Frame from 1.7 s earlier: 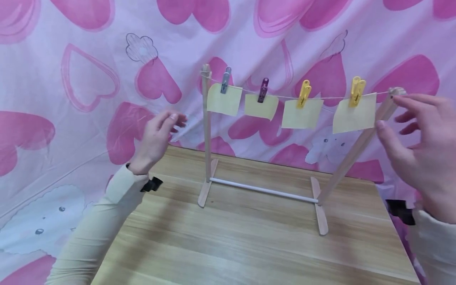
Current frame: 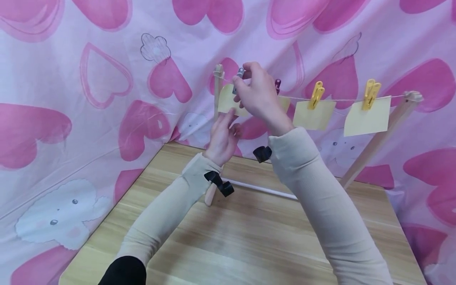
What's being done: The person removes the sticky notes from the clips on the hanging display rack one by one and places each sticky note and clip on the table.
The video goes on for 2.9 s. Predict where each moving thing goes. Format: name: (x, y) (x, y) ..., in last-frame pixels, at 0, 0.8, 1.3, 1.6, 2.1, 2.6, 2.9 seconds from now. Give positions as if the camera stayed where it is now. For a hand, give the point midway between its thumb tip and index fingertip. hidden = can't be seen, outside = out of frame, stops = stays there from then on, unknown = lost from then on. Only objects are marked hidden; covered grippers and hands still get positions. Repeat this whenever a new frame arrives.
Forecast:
grey-blue clothespin: (239, 79) (236, 82) (236, 83) (237, 81) (238, 76) (242, 72) (251, 71)
right hand: (239, 68) (235, 73) (234, 75) (237, 71) (239, 64) (243, 60) (252, 59)

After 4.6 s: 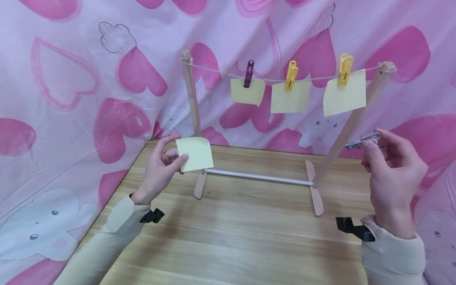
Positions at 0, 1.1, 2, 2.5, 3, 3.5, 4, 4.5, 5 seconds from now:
grey-blue clothespin: (363, 141) (347, 194) (337, 221) (332, 229) (327, 233) (327, 233) (323, 243) stops
yellow sticky note: (195, 154) (193, 176) (192, 205) (188, 210) (187, 212) (187, 212) (186, 216) stops
left hand: (182, 147) (184, 170) (187, 199) (183, 205) (181, 206) (180, 206) (180, 198) (184, 170) (191, 140)
right hand: (374, 136) (350, 188) (333, 218) (328, 228) (324, 234) (324, 234) (333, 222) (341, 195) (335, 148)

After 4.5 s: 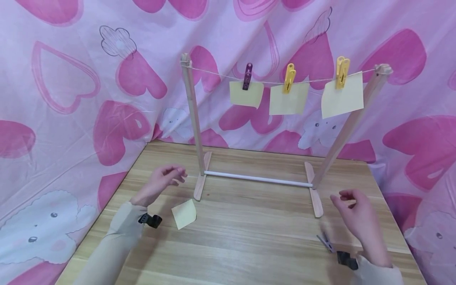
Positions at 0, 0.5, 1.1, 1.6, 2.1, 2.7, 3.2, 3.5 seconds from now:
left hand: (184, 172) (191, 141) (218, 122) (231, 111) (238, 105) stops
right hand: (340, 196) (333, 149) (285, 95) (254, 72) (249, 67) (243, 66) (241, 68) (242, 72)

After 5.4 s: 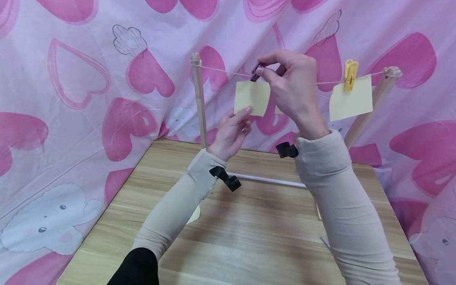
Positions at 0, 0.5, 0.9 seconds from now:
purple clothespin: (258, 72) (261, 68) (269, 68)
right hand: (259, 61) (263, 58) (274, 56)

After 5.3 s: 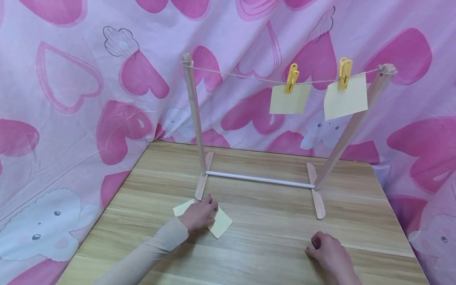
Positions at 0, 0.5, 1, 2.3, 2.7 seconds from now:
left hand: (214, 217) (213, 211) (216, 176) (262, 119) (272, 114)
right hand: (312, 251) (313, 242) (325, 197) (299, 70) (294, 65)

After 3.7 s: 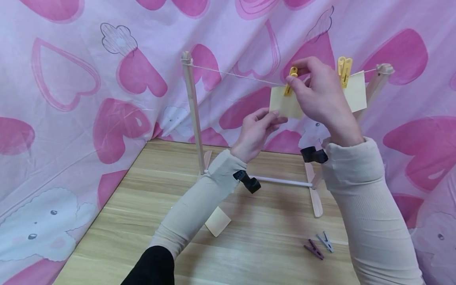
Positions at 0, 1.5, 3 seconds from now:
yellow clothespin: (291, 81) (289, 79) (301, 68)
yellow sticky note: (286, 103) (284, 103) (273, 110)
left hand: (282, 109) (277, 110) (264, 118)
right hand: (291, 70) (290, 71) (306, 56)

